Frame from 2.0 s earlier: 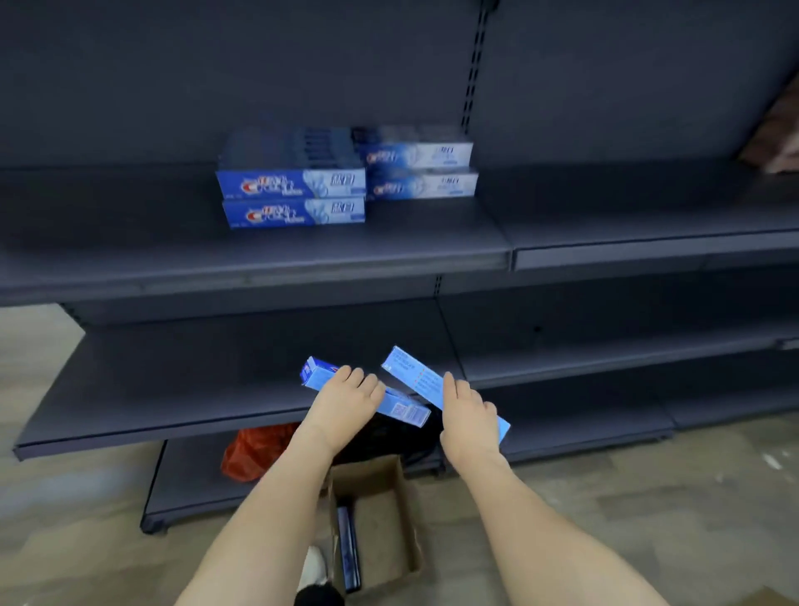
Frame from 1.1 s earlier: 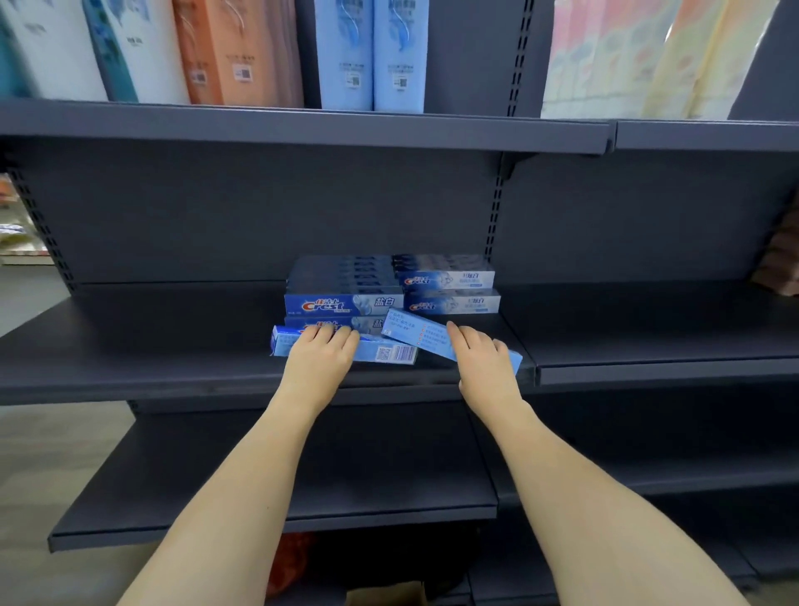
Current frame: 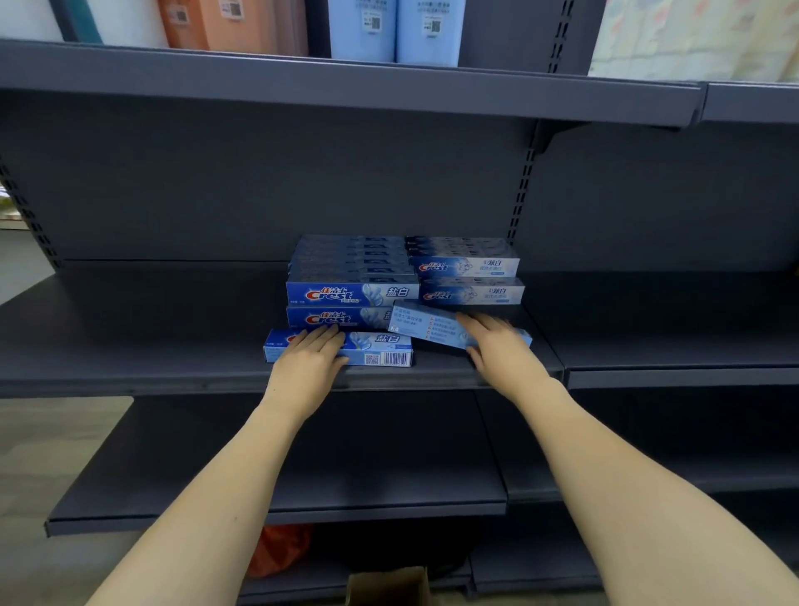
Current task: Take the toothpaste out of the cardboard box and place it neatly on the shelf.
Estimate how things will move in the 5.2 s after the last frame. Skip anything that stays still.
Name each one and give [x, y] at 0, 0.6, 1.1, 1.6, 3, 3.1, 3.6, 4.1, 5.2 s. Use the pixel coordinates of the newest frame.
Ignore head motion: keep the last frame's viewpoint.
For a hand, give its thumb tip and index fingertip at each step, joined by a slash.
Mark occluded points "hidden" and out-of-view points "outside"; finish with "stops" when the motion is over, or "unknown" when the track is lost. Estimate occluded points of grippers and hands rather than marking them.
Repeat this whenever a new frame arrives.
blue Crest toothpaste box: [457, 330] [461, 335] [460, 333] [473, 327] [485, 341] [483, 341] [492, 338] [474, 336] [486, 336]
left hand: [333, 374]/[331, 344] [334, 363]/[332, 340] [346, 345]/[332, 347] [412, 344]/[403, 321] [486, 330]/[472, 301] [486, 339]/[472, 317] [484, 341]/[477, 312] [448, 313]/[437, 292] [332, 348]/[330, 314]
right hand: [473, 343]/[460, 309] [494, 373]/[475, 348] [498, 376]/[478, 341] [503, 332]/[484, 297] [512, 327]/[507, 306] [509, 335]/[512, 329] [507, 344]/[506, 314] [467, 321]/[466, 288] [377, 349]/[380, 317]

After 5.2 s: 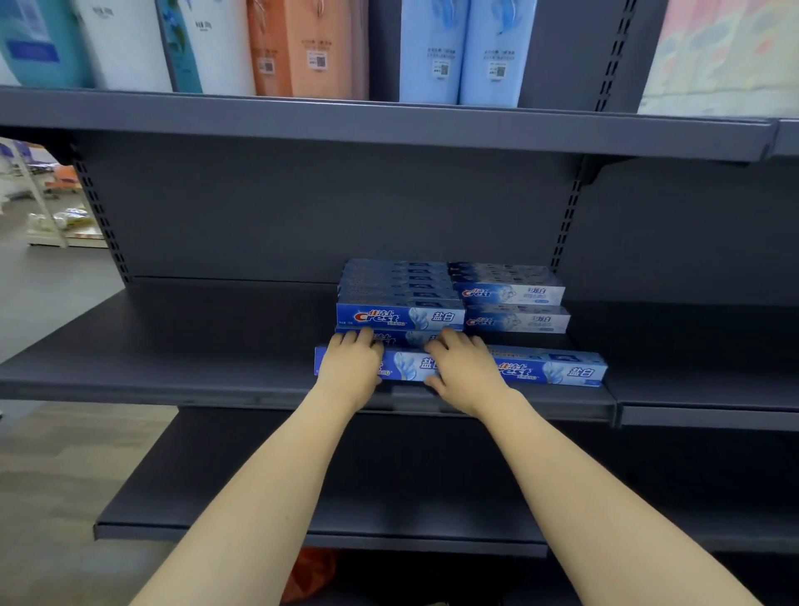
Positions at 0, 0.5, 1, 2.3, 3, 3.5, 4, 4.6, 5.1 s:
blue Crest toothpaste box: [387, 362] [395, 358] [396, 348] [373, 351] stops
blue Crest toothpaste box: [534, 366] [534, 366] [534, 366] [537, 357] [486, 311] [386, 319] [380, 324] [384, 325] [392, 326]
left hand: [380, 369]/[378, 336] [371, 359]/[381, 337] [372, 346]/[383, 324] [511, 354]/[511, 328] [473, 302]/[474, 284] [353, 339]/[361, 321] [350, 363]/[354, 329] [359, 341]/[363, 298] [372, 346]/[373, 300]
right hand: [424, 372]/[427, 341] [441, 365]/[433, 344] [441, 349]/[434, 331] [544, 359]/[541, 330] [511, 312]/[508, 282] [407, 318]/[405, 291] [408, 352]/[408, 320] [416, 347]/[411, 296] [442, 350]/[433, 297]

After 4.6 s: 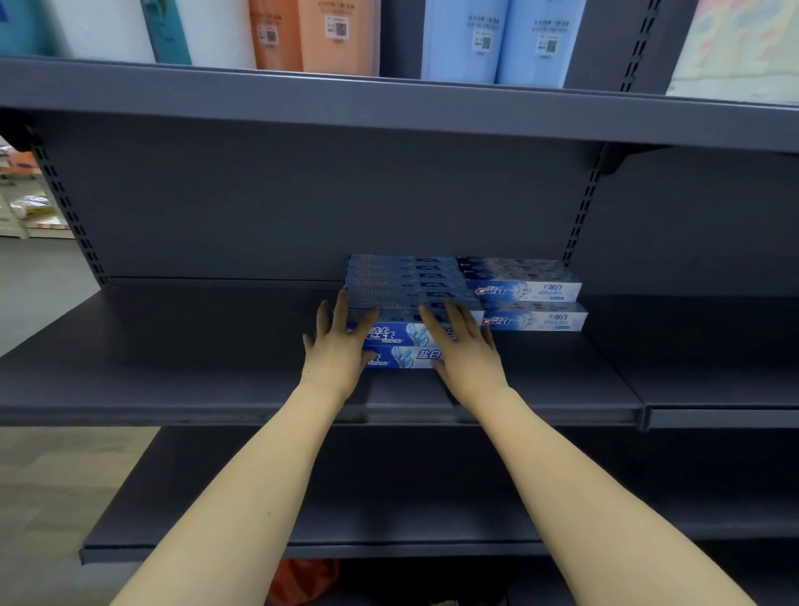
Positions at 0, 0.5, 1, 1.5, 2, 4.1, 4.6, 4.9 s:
left hand: [372, 348]/[374, 300] [387, 354]/[386, 303] [376, 357]/[363, 301] [381, 358]/[363, 301] [422, 377]/[395, 313] unknown
right hand: [434, 353]/[427, 298] [460, 355]/[451, 299] [442, 361]/[435, 308] [444, 352]/[436, 300] [451, 389]/[467, 337] unknown

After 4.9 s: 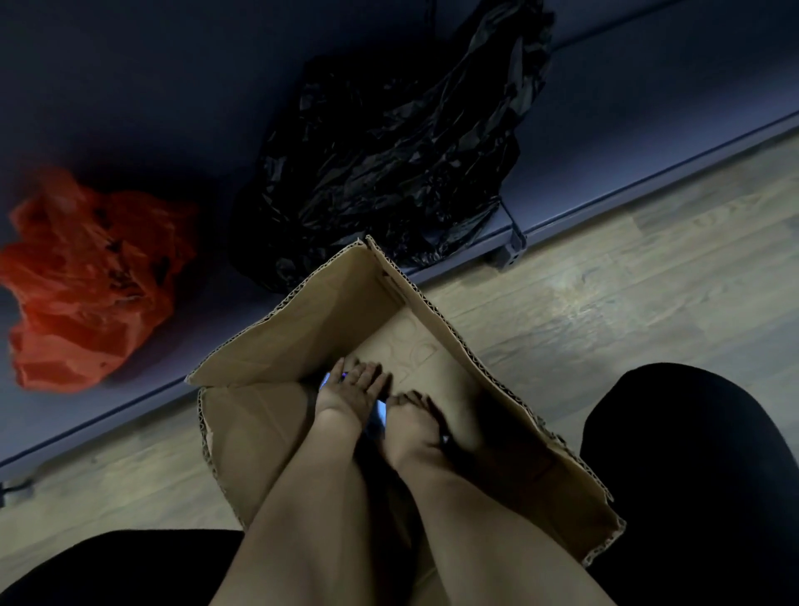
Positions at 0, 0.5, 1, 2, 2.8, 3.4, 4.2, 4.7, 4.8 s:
blue Crest toothpaste box: [375, 410] [389, 375] [402, 372] [415, 367] hidden hidden hidden hidden hidden
blue Crest toothpaste box: hidden [382, 437] [385, 430] [417, 420] hidden hidden hidden hidden hidden
left hand: [370, 403]/[385, 365] [374, 367]/[379, 356] [383, 365]/[392, 348] [392, 366]/[400, 344] unknown
right hand: [386, 420]/[391, 396] [413, 430]/[449, 378] [384, 453]/[395, 456] [393, 408]/[407, 394] unknown

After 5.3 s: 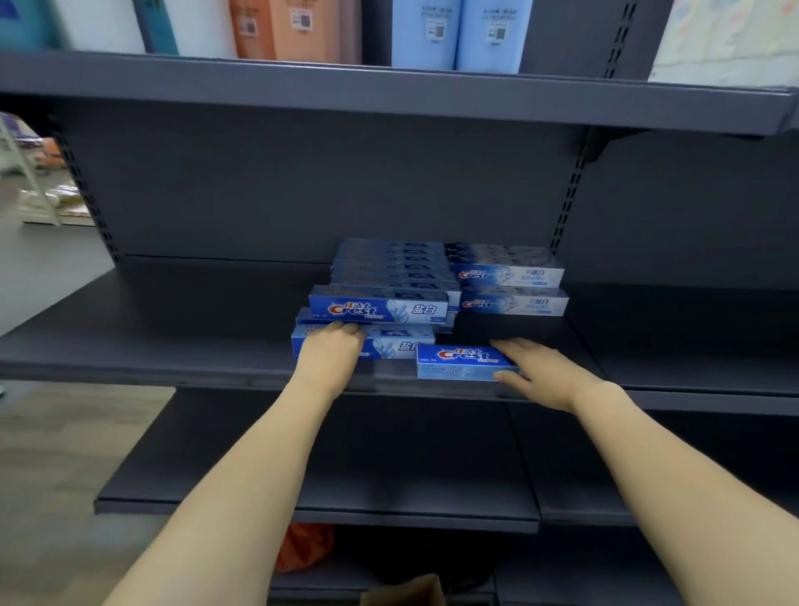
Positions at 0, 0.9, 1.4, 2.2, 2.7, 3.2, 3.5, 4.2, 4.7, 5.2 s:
blue Crest toothpaste box: [363, 341] [360, 343] [360, 343] [360, 343] [360, 343] [367, 345] [370, 345] [390, 349] stops
blue Crest toothpaste box: [487, 362] [476, 350] [402, 320] [385, 318] [377, 320] [391, 321] [392, 322] [406, 321] stops
left hand: [340, 353]/[355, 330] [429, 367]/[422, 319] [370, 345]/[383, 310] [361, 353]/[368, 319] [354, 364]/[352, 300] [351, 347]/[313, 276] [350, 345]/[320, 272] [366, 346]/[349, 286] [381, 363]/[351, 282] [427, 351]/[421, 266]
right hand: [492, 370]/[487, 333] [486, 367]/[492, 334] [428, 355]/[426, 318] [409, 346]/[399, 316] [409, 354]/[420, 291] [402, 368]/[412, 300] [399, 367]/[409, 303] [405, 344]/[416, 285] [413, 365]/[442, 300] [452, 348]/[502, 288]

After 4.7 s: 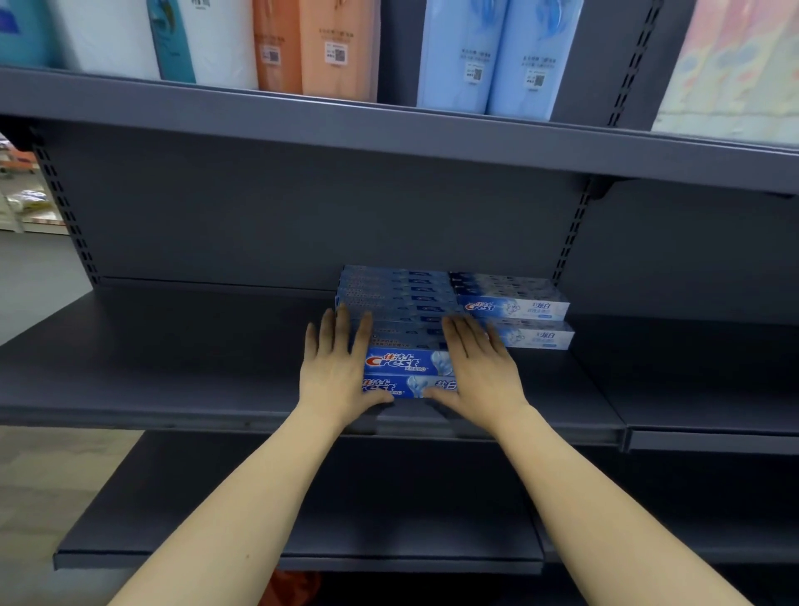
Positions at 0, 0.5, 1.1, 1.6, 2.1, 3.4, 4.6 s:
blue Crest toothpaste box: [418, 360] [421, 357] [405, 356] [398, 357] stops
left hand: [393, 404]/[361, 316] [442, 390]/[436, 301] [427, 378]/[413, 306] [429, 381]/[415, 306] [434, 382]/[419, 304] [425, 378]/[412, 301] [433, 378]/[415, 299]
right hand: [426, 405]/[455, 335] [468, 388]/[516, 324] [450, 386]/[476, 326] [444, 391]/[473, 331] [452, 396]/[466, 316] [451, 398]/[466, 317] [467, 372]/[462, 311]

